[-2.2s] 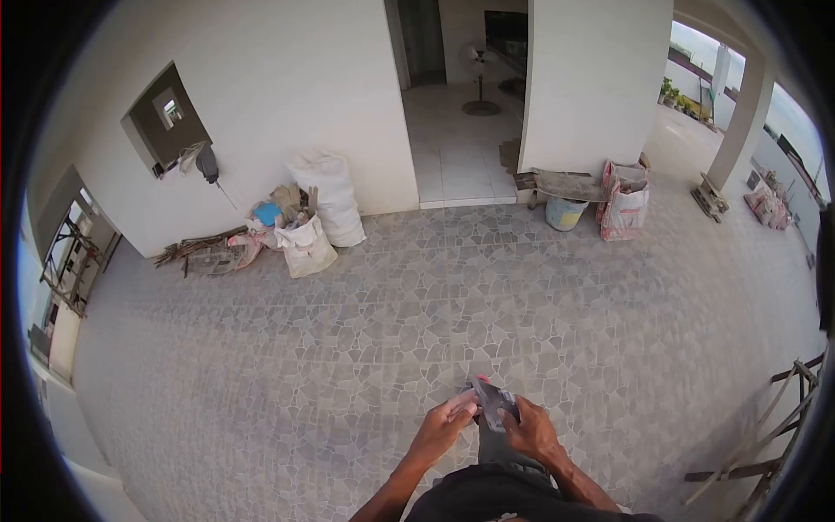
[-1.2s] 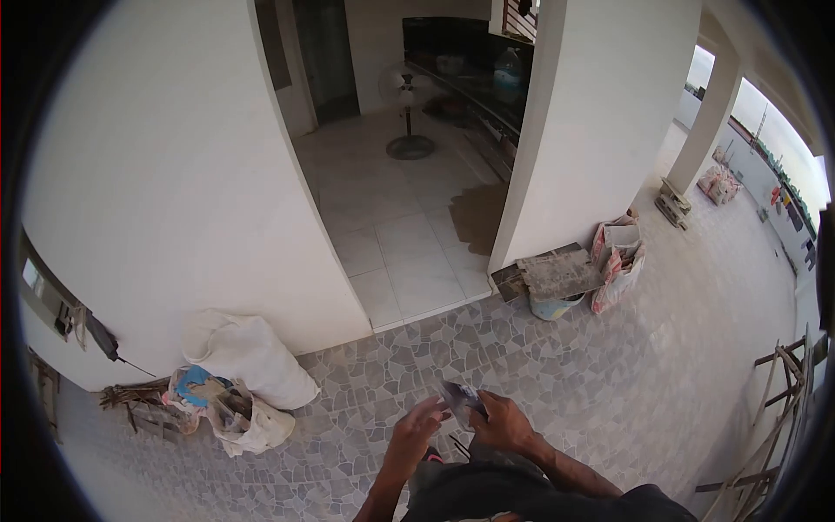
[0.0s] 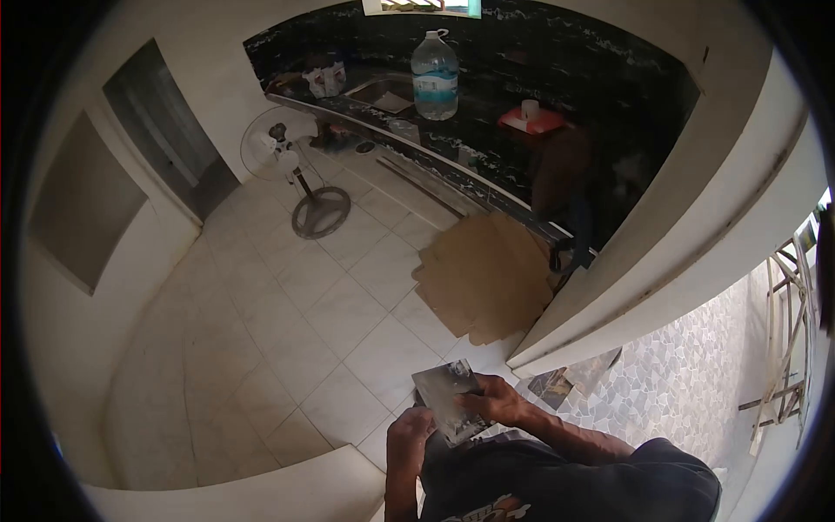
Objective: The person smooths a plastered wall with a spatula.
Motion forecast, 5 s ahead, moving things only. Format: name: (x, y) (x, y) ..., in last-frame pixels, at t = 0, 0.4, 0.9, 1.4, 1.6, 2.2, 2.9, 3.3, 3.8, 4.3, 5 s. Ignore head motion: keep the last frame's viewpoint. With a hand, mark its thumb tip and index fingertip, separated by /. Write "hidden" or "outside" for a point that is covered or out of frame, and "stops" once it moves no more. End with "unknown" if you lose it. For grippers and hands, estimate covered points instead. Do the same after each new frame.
metal plastering scraper: (449, 399) (362, 302) (307, 222) (263, 182) (255, 178) (234, 180) (219, 193) (212, 194) (205, 194) (197, 195) (175, 173)
left hand: (425, 416)/(432, 416) (340, 316)/(346, 320) (290, 239)/(293, 243) (255, 203)/(259, 206) (246, 193)/(249, 197) (230, 192)/(232, 195) (217, 204)/(219, 209) (210, 206)/(212, 210) (208, 210)/(211, 212) (197, 208)/(200, 212) (175, 187)/(175, 189)
right hand: (458, 398)/(452, 390) (367, 300)/(372, 299) (309, 218)/(313, 224) (264, 175)/(269, 183) (253, 172)/(260, 180) (233, 176)/(241, 181) (217, 188)/(227, 193) (209, 190)/(219, 194) (202, 191)/(211, 193) (195, 190)/(203, 195) (174, 169)/(180, 174)

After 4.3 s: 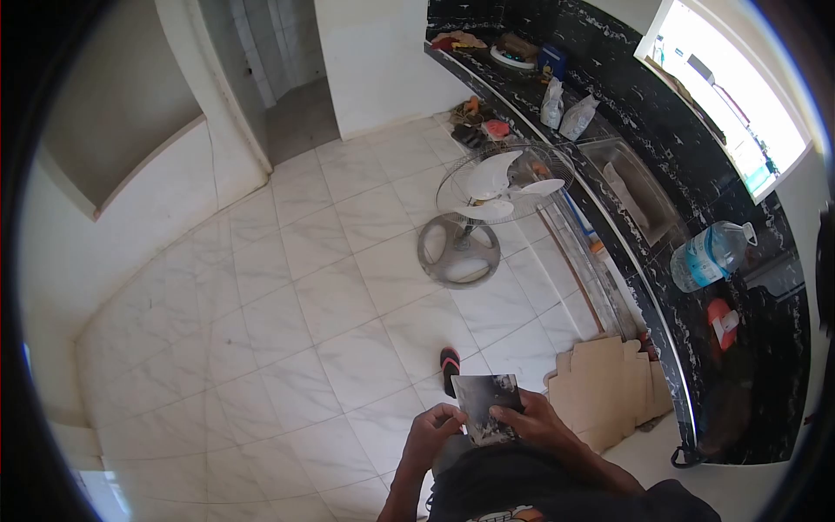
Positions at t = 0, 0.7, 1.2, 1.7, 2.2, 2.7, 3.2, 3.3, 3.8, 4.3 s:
metal plastering scraper: (488, 407) (324, 198) (275, 145) (294, 137) (293, 149) (298, 152) (320, 168) (328, 175) (439, 229) (562, 410)
left hand: (463, 415)/(464, 418) (314, 230)/(314, 234) (269, 163)/(268, 165) (284, 139)/(286, 145) (296, 141)/(298, 148) (298, 156)/(297, 157) (323, 151)/(326, 159) (330, 154)/(338, 167) (440, 193)/(446, 214) (602, 307)/(593, 311)
right hand: (496, 410)/(491, 399) (328, 194)/(337, 204) (275, 142)/(284, 148) (290, 133)/(300, 143) (289, 145)/(300, 155) (296, 149)/(303, 162) (324, 165)/(328, 176) (334, 174)/(338, 182) (457, 234)/(452, 232) (568, 422)/(565, 415)

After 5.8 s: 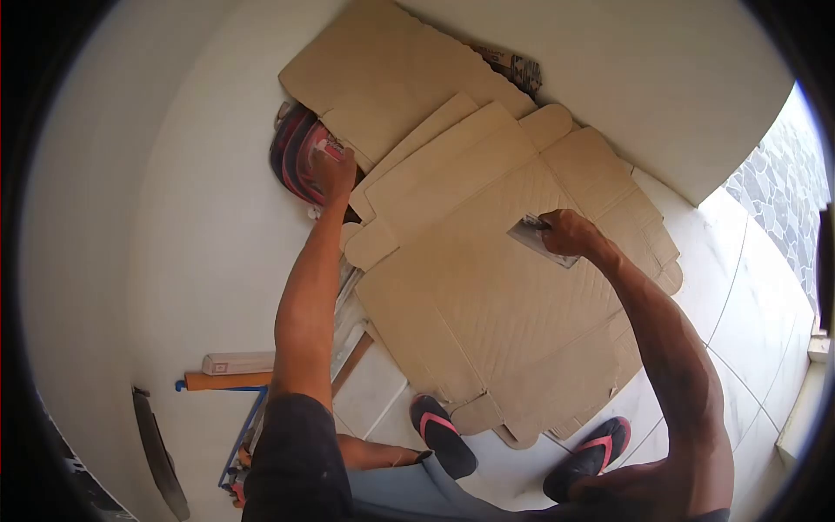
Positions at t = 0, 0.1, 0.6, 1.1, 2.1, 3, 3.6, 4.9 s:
metal plastering scraper: (539, 240) (536, 231) (512, 224) (375, 200) hidden (464, 222) (465, 221) (402, 199)
red and navy backpack: (303, 157) (307, 161) (322, 168) (341, 158) (370, 177) (351, 161) (351, 161) (356, 177)
printed flattened cardboard sheets: (398, 85) (398, 85) (398, 85) (416, 70) (520, 96) (531, 129) (534, 132) (517, 107)
left hand: (345, 148)/(321, 143) (331, 138)/(305, 129) (316, 150)/(302, 142) (350, 200)/(349, 184) (410, 118)/(404, 114) (422, 131)/(423, 129) (420, 141)/(419, 133) (399, 131)/(402, 130)
right hand: (541, 235)/(538, 226) (538, 225)/(537, 216) (523, 220)/(515, 214) (402, 205)/(391, 198) (472, 219)/(464, 200) (493, 229)/(489, 208) (495, 229)/(491, 211) (431, 197)/(416, 189)

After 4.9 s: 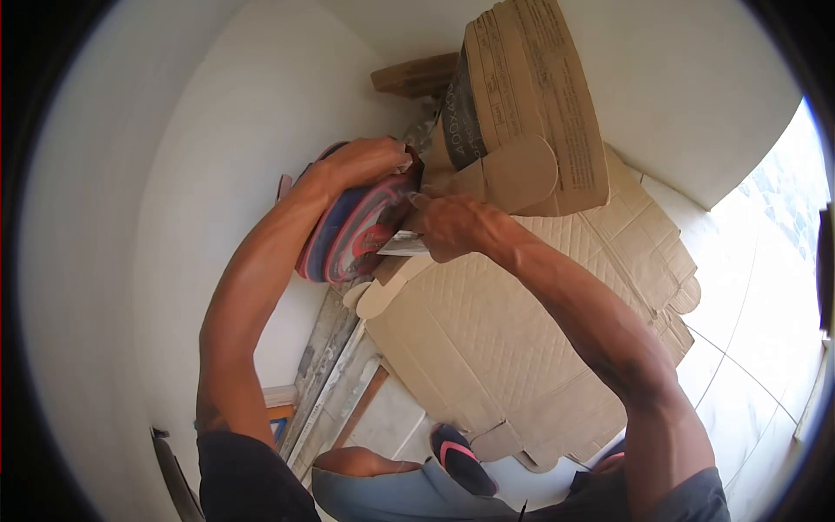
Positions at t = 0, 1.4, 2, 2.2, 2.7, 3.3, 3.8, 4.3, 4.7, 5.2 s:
metal plastering scraper: (404, 244) (393, 245) (413, 287) (416, 289) (422, 294) (429, 299) (425, 296) stops
red and navy backpack: (355, 215) (336, 214) (346, 235) (353, 243) (352, 239) (349, 229) stops
left hand: (394, 167)/(398, 165) (304, 280)/(312, 271) (333, 308)/(334, 296) (360, 288)/(347, 263) (375, 296)/(338, 245) (393, 240)/(391, 220) (397, 211)/(394, 193) (385, 238)/(386, 224) (365, 252)/(366, 225) (394, 226)/(395, 208)
right hand: (435, 240)/(418, 231) (393, 239)/(386, 230) (433, 283)/(417, 274) (443, 296)/(429, 286) (451, 301)/(447, 293) (442, 287)/(430, 286) (443, 294)/(432, 287) (443, 288)/(420, 284) stops

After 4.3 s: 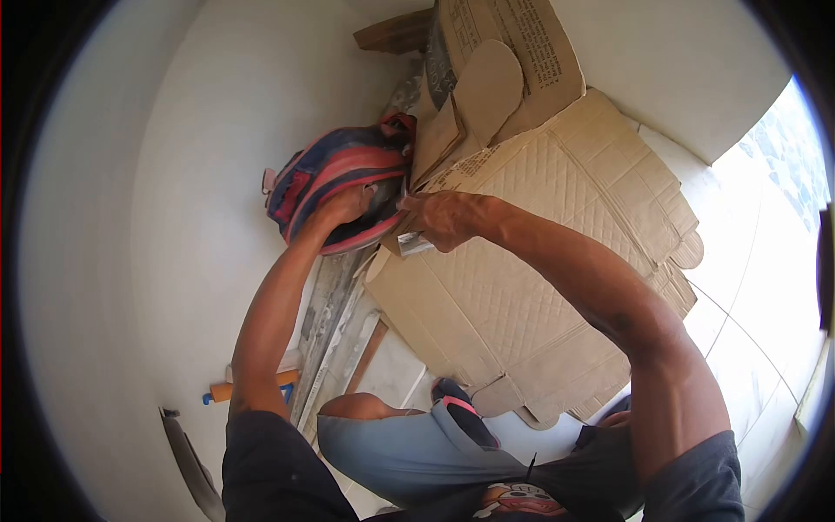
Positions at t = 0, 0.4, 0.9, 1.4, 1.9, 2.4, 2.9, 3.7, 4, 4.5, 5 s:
dark rectangular sheet: hidden hidden hidden hidden (378, 208) (334, 207) (296, 295) (362, 227) hidden hidden hidden
left hand: (375, 190)/(375, 176) (355, 204)/(355, 179) (384, 178)/(385, 160) (376, 173)/(376, 160) (364, 213)/(364, 208) (297, 211)/(294, 204) (267, 263)/(284, 264) (359, 234)/(350, 231) (348, 207)/(348, 199) (378, 181)/(380, 170) (384, 194)/(390, 174)

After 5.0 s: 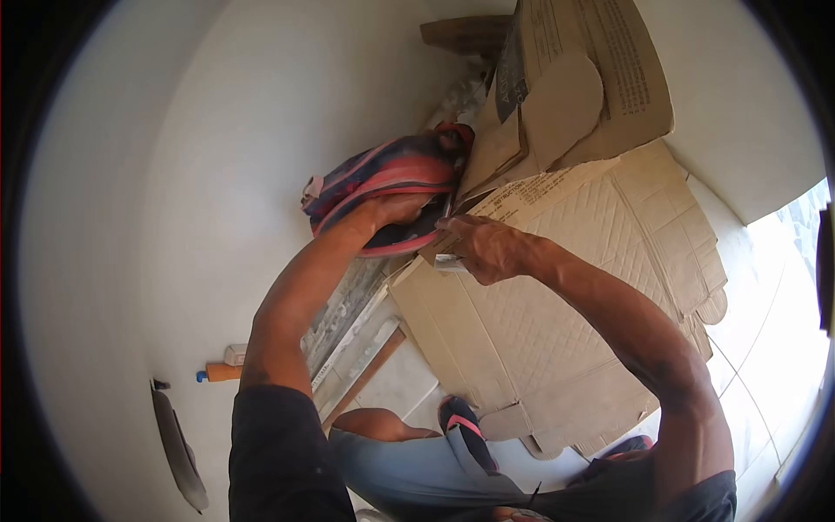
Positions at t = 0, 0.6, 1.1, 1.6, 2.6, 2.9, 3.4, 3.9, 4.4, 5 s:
metal plastering scraper: (449, 264) (446, 264) (445, 266) (435, 256) (439, 268) (429, 266) (433, 269) stops
printed flattened cardboard sheets: (577, 89) (578, 88) (571, 90) (548, 81) (563, 79) stops
left hand: (430, 202)/(439, 182) (425, 201)/(433, 186) (413, 186)/(416, 165) (404, 188)/(413, 166) (395, 218)/(398, 196) (396, 204)/(394, 190) (401, 218)/(408, 196) (401, 218)/(405, 196) (397, 219)/(395, 207) (401, 221)/(398, 207)
right hand: (467, 258)/(444, 252) (463, 265)/(442, 255) (461, 265)/(442, 255) (445, 254)/(429, 242) (449, 269)/(432, 255) (439, 264)/(422, 248) (443, 268)/(425, 251) stops

